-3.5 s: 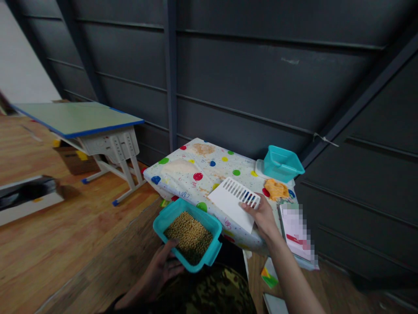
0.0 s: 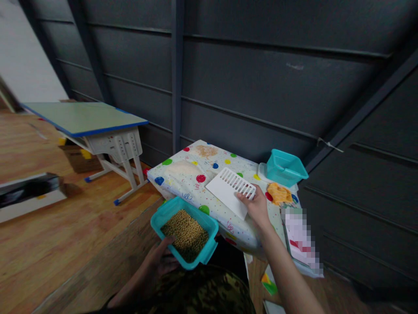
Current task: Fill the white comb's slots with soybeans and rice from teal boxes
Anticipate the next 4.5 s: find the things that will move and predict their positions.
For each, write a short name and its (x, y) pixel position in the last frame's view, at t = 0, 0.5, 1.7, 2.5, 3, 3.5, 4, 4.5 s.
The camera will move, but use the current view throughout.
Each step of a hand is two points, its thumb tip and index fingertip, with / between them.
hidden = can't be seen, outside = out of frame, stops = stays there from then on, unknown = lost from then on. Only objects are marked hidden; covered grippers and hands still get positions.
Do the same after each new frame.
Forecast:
white slotted comb scraper: (231, 191) (228, 192) (248, 182) (243, 183) (241, 182) (238, 183) stops
right hand: (237, 192)/(245, 188) (235, 193)/(242, 188) (254, 181)/(263, 180) (248, 184)/(255, 182) (246, 183)/(255, 182) (244, 183)/(252, 182) stops

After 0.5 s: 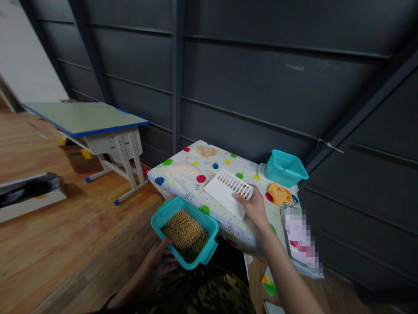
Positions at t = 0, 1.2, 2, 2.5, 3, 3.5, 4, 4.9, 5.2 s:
white slotted comb scraper: (229, 192) (248, 182) (243, 183) (241, 182) (239, 184) (241, 183) (239, 185) (239, 192) (237, 196)
right hand: (235, 193)/(242, 188) (254, 182)/(263, 180) (248, 184)/(256, 183) (246, 183)/(255, 182) (244, 183)/(252, 182) (245, 183)/(254, 182) (244, 185)/(253, 184) (245, 190)/(254, 189) (244, 195)/(252, 192)

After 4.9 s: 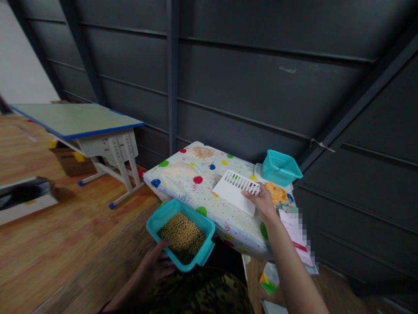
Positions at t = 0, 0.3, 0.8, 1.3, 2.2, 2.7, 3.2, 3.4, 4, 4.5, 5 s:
white slotted comb scraper: (236, 192) (234, 196) (228, 209) (235, 191) (226, 194) (234, 195) (231, 200) (234, 199) (229, 201) (243, 184) (238, 183)
right hand: (242, 190)/(250, 188) (241, 195)/(248, 192) (236, 207)/(244, 204) (240, 191)/(247, 187) (233, 194)/(240, 191) (240, 195)/(247, 192) (238, 200)/(245, 198) (241, 199)/(248, 197) (236, 200)/(243, 198) (248, 186)/(256, 185) (243, 184)/(250, 182)

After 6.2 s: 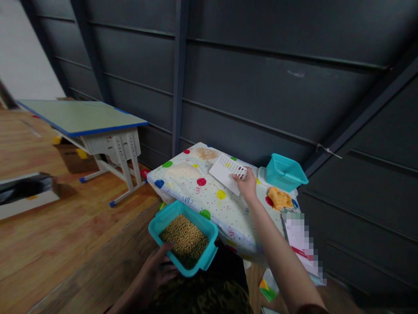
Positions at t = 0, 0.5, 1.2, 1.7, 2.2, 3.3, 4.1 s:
white slotted comb scraper: (228, 173) (222, 177) (234, 186) (233, 187) (228, 186) (220, 187) (216, 189)
right hand: (232, 174)/(239, 171) (227, 177)/(234, 174) (239, 186)/(246, 184) (238, 187)/(245, 184) (234, 186)/(240, 183) (225, 187)/(232, 184) (221, 189)/(228, 186)

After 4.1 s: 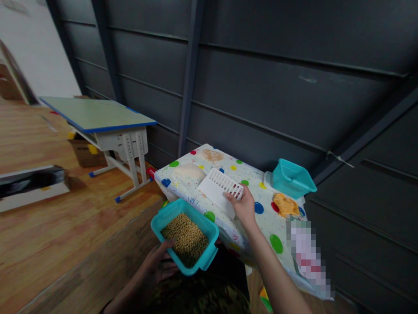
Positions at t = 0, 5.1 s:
white slotted comb scraper: (221, 191) (237, 181)
right hand: (226, 192)/(233, 189) (241, 184)/(242, 182)

